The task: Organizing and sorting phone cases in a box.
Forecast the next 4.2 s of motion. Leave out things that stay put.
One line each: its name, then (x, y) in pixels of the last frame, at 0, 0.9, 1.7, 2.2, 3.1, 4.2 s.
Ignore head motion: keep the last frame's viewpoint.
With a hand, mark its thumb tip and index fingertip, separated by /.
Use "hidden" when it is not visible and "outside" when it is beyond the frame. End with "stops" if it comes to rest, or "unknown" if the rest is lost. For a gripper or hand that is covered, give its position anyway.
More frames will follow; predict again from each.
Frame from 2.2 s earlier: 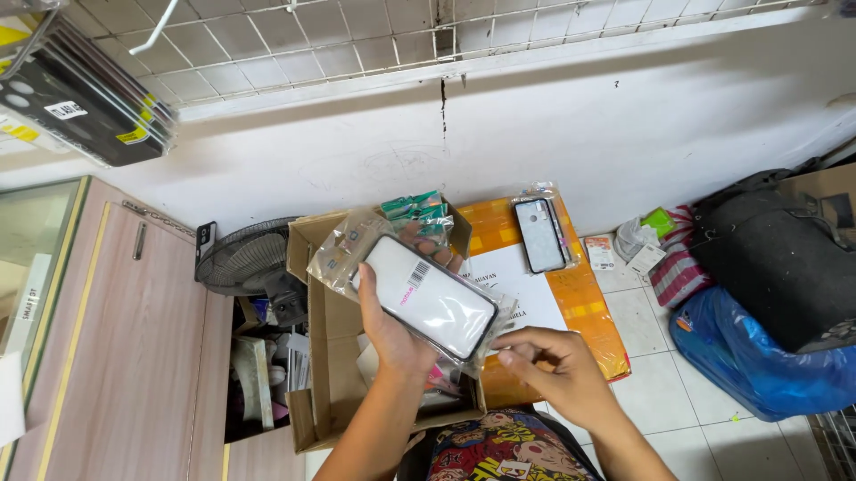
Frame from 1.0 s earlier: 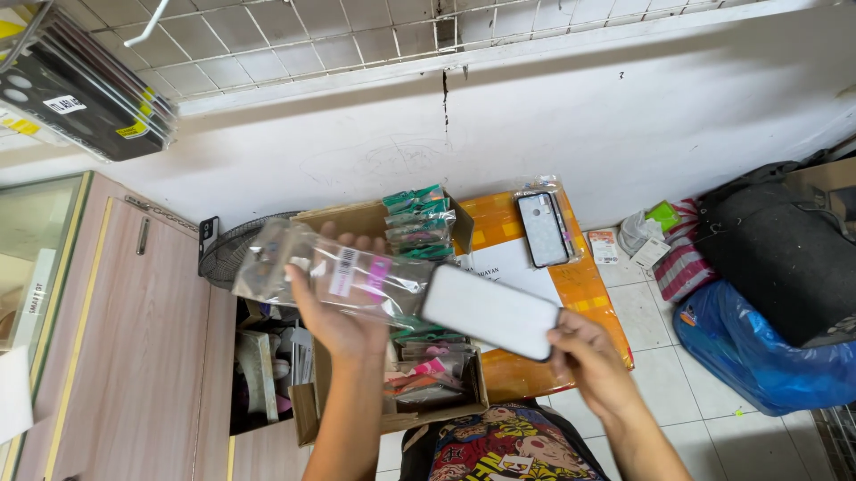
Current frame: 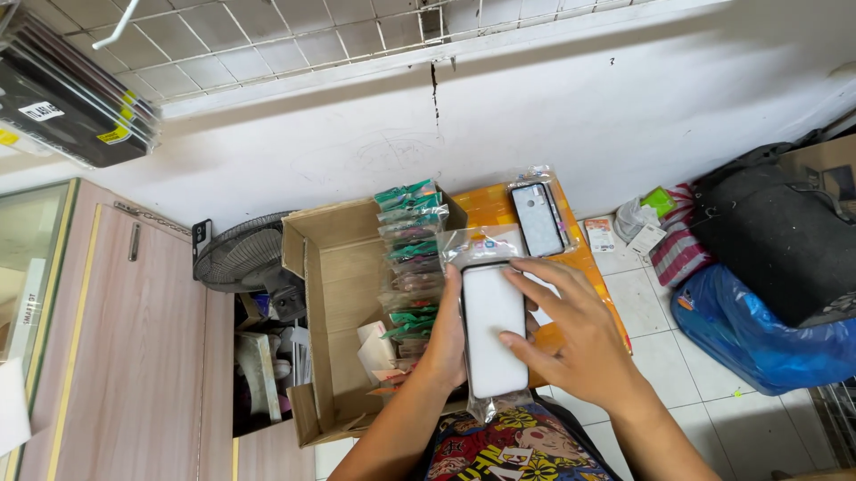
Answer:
black-rimmed phone case with green and pink stickers: (495, 330) (333, 301) (414, 302) (494, 294) (543, 221) (540, 218)
clear plastic sleeve with barcode: (490, 314) (300, 287) (396, 291) (478, 279) (539, 213) (538, 211)
white foam insert: (495, 330) (476, 305) (371, 352) stops
left hand: (446, 268)/(513, 277) (231, 306)/(324, 235) (320, 276)/(402, 240) (462, 282)/(485, 268) (446, 305)/(440, 279) (434, 351)/(443, 345)
right hand: (504, 331)/(510, 272) (522, 294)/(543, 299) (488, 356)/(473, 346) (515, 339)/(531, 342) (552, 234)/(561, 243) (511, 318)/(507, 289)

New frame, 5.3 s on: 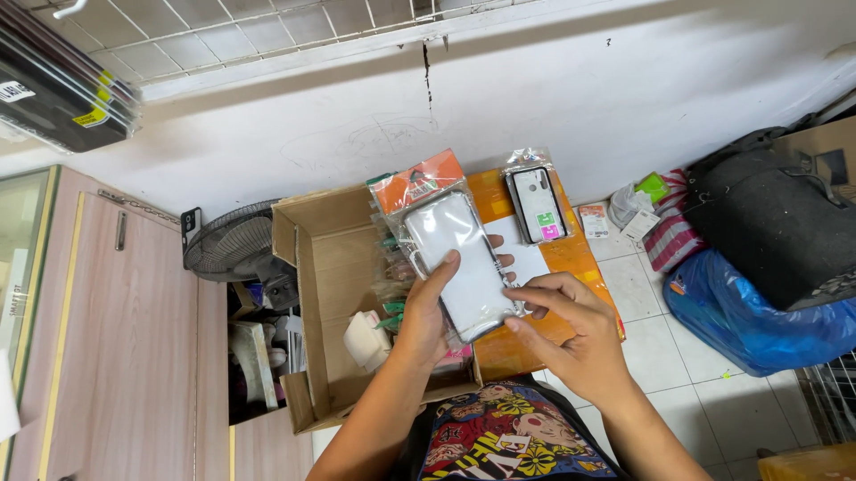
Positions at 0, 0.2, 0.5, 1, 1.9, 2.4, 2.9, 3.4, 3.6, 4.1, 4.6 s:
black-rimmed phone case with red tab: (459, 265) (458, 262) (459, 263) (453, 266) (450, 268) (455, 276) (468, 286) (438, 275) (431, 272) (450, 299) (465, 270)
plastic sleeve with orange header: (447, 243) (444, 241) (447, 243) (442, 248) (441, 253) (449, 262) (465, 270) (425, 264) (417, 260) (364, 242) (420, 251)
white foam insert: (459, 265) (458, 262) (459, 263) (453, 266) (450, 268) (455, 276) (468, 286) (438, 275) (431, 272) (450, 299) (465, 270)
left hand: (454, 252)/(487, 238) (448, 248)/(479, 232) (451, 250)/(480, 235) (444, 251)/(471, 235) (430, 242)/(480, 247) (407, 244)/(475, 231) (422, 251)/(493, 246) (385, 257)/(446, 231) (375, 256)/(430, 223) (341, 262)/(396, 225) (399, 263)/(454, 234)
right hand: (512, 325)/(512, 291) (505, 325)/(505, 296) (509, 314)/(508, 303) (495, 327)/(496, 308) (482, 338)/(491, 330) (496, 372)/(498, 353) (503, 345)/(506, 323) (488, 343)/(485, 321) (488, 340)/(482, 327) (501, 336)/(502, 339) (525, 320)/(525, 321)

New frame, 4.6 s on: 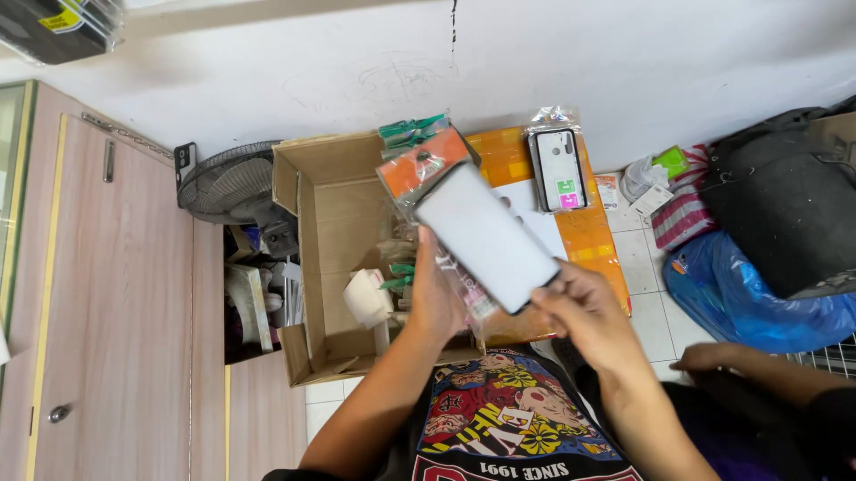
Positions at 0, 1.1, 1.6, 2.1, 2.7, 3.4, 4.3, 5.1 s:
black-rimmed phone case with red tab: (487, 238) (508, 287) (511, 295) (510, 292) (513, 293) (510, 293) (494, 278) (509, 249)
plastic sleeve with orange header: (441, 214) (521, 208) (532, 211) (528, 207) (533, 208) (528, 209) (499, 216) (514, 211)
white foam insert: (487, 238) (507, 288) (511, 299) (510, 296) (510, 296) (509, 296) (527, 284) (386, 272)
left hand: (418, 224)/(479, 197) (471, 232)/(531, 249) (481, 235)/(538, 252) (475, 233)/(532, 245) (477, 233)/(538, 253) (475, 233)/(533, 249) (457, 227)/(508, 231) (464, 264)/(495, 242)
right hand: (543, 296)/(543, 297) (519, 279)/(532, 228) (521, 270)/(543, 241) (516, 277)/(535, 231) (518, 273)/(539, 234) (515, 274)/(534, 237) (566, 269)/(591, 252) (434, 303)/(424, 267)

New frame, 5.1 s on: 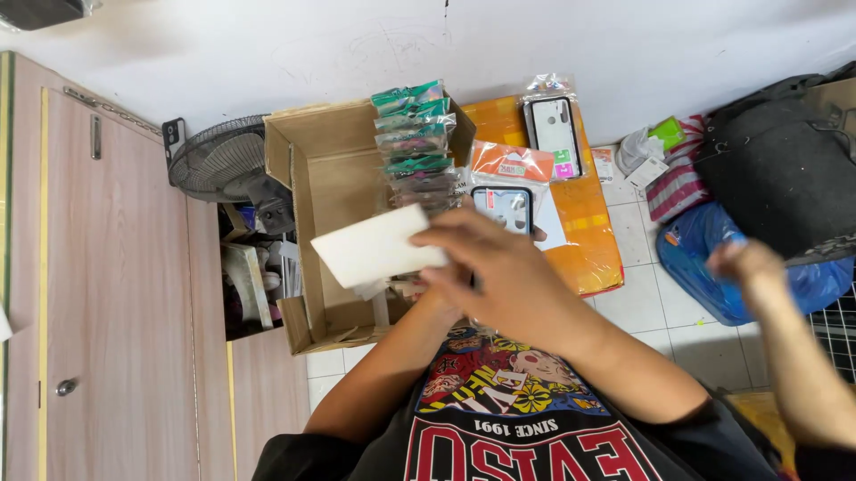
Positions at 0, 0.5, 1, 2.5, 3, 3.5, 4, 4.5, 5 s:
black-rimmed phone case with red tab: (503, 220) (496, 219) (486, 237) (550, 133) stops
plastic sleeve with orange header: (508, 182) (501, 180) (479, 217) (549, 120) stops
white foam insert: (379, 246) (368, 284) stops
pink phone case: hidden hidden hidden (431, 272) (469, 232) (414, 212) (428, 219) (491, 250) (471, 232)
plastic sleeve with pink PRO CAM header: hidden hidden hidden (433, 266) (458, 208) (398, 195) (405, 200) (318, 195) (448, 200)
white foam insert: hidden hidden hidden hidden (465, 231) (415, 214) (429, 219) (490, 246) (470, 230)
left hand: (457, 237)/(489, 214) (455, 203)/(504, 218) (446, 195)/(488, 192) (428, 280)/(419, 267) (446, 223)/(446, 191) (383, 197)/(436, 174) (416, 215)/(443, 182) (284, 187)/(300, 148) (393, 216)/(460, 160)
right hand: (428, 272)/(417, 236) (439, 295)/(431, 251) (512, 253)/(529, 221) (515, 230)/(513, 211) (489, 269)/(483, 252) (483, 273)/(498, 247) (488, 272)/(483, 276) (558, 276)/(544, 267) (512, 287)/(505, 298)

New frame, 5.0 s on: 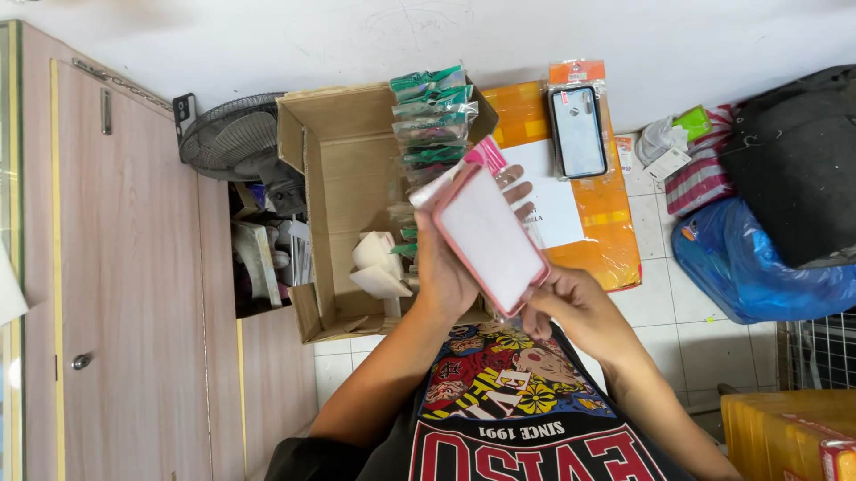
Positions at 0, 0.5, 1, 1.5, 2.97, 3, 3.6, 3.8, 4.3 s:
pink phone case: (490, 238) (482, 248) (491, 255) (497, 255) (469, 250) (471, 250) (491, 266) (503, 270) (587, 144)
plastic sleeve with pink PRO CAM header: (468, 207) (482, 241) (491, 259) (492, 265) (465, 246) (466, 246) (473, 242) (487, 245) (583, 130)
white foam insert: (491, 240) (483, 251) (493, 259) (500, 286) (379, 255) (379, 255) (379, 255) (379, 255) (418, 263)
left hand: (410, 224)/(482, 163) (407, 209)/(500, 188) (430, 199)/(511, 190) (455, 197)/(527, 207) (394, 200)/(480, 170) (399, 201)/(485, 172) (470, 233)/(483, 168) (480, 236)/(504, 184) (433, 272)/(416, 209)
right hand: (529, 295)/(520, 305) (526, 304)/(537, 342) (541, 304)/(560, 271) (511, 267)/(527, 225) (511, 276)/(524, 267) (508, 276)/(523, 267) (528, 283)/(545, 279) (525, 283)/(524, 262) (602, 150)/(605, 151)

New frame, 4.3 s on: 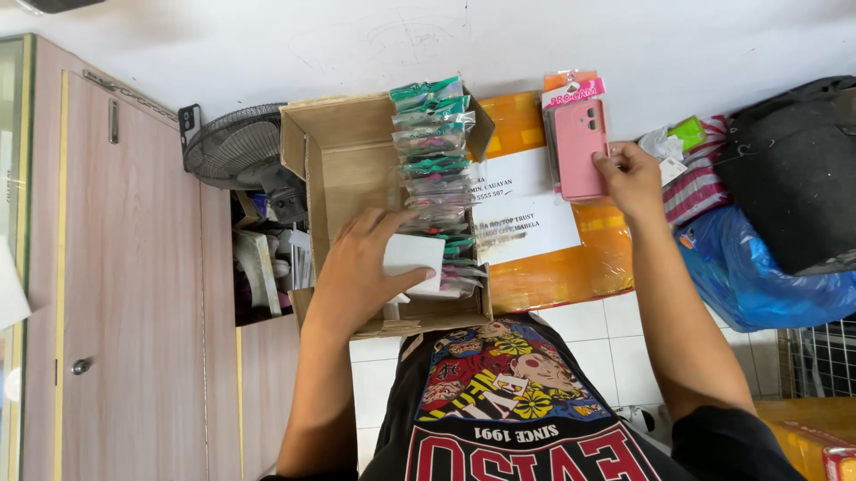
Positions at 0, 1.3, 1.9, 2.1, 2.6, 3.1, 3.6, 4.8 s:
white foam insert: (413, 262) hidden (353, 262) stops
clear phone case with white insert: hidden (435, 295) (444, 290) (464, 299) (499, 245) (468, 224) (440, 215) (514, 260)
clear plastic sleeve with purple hang tab: hidden (435, 295) (447, 287) (467, 295) (492, 228) (455, 205) (433, 203) (336, 205)
left hand: (429, 273)/(413, 211) (403, 242)/(403, 234) (421, 284)/(405, 275) (442, 306)/(430, 274) (504, 237)/(511, 207) (461, 202)/(494, 173) (407, 178)/(461, 166) (301, 197)/(330, 144)
right hand: (597, 155)/(600, 156) (469, 299)/(468, 290) (488, 297)/(486, 289) (514, 293)/(520, 289) (582, 225)/(591, 194) (524, 275)/(544, 235) (519, 292)/(507, 282) (584, 281)/(565, 261)

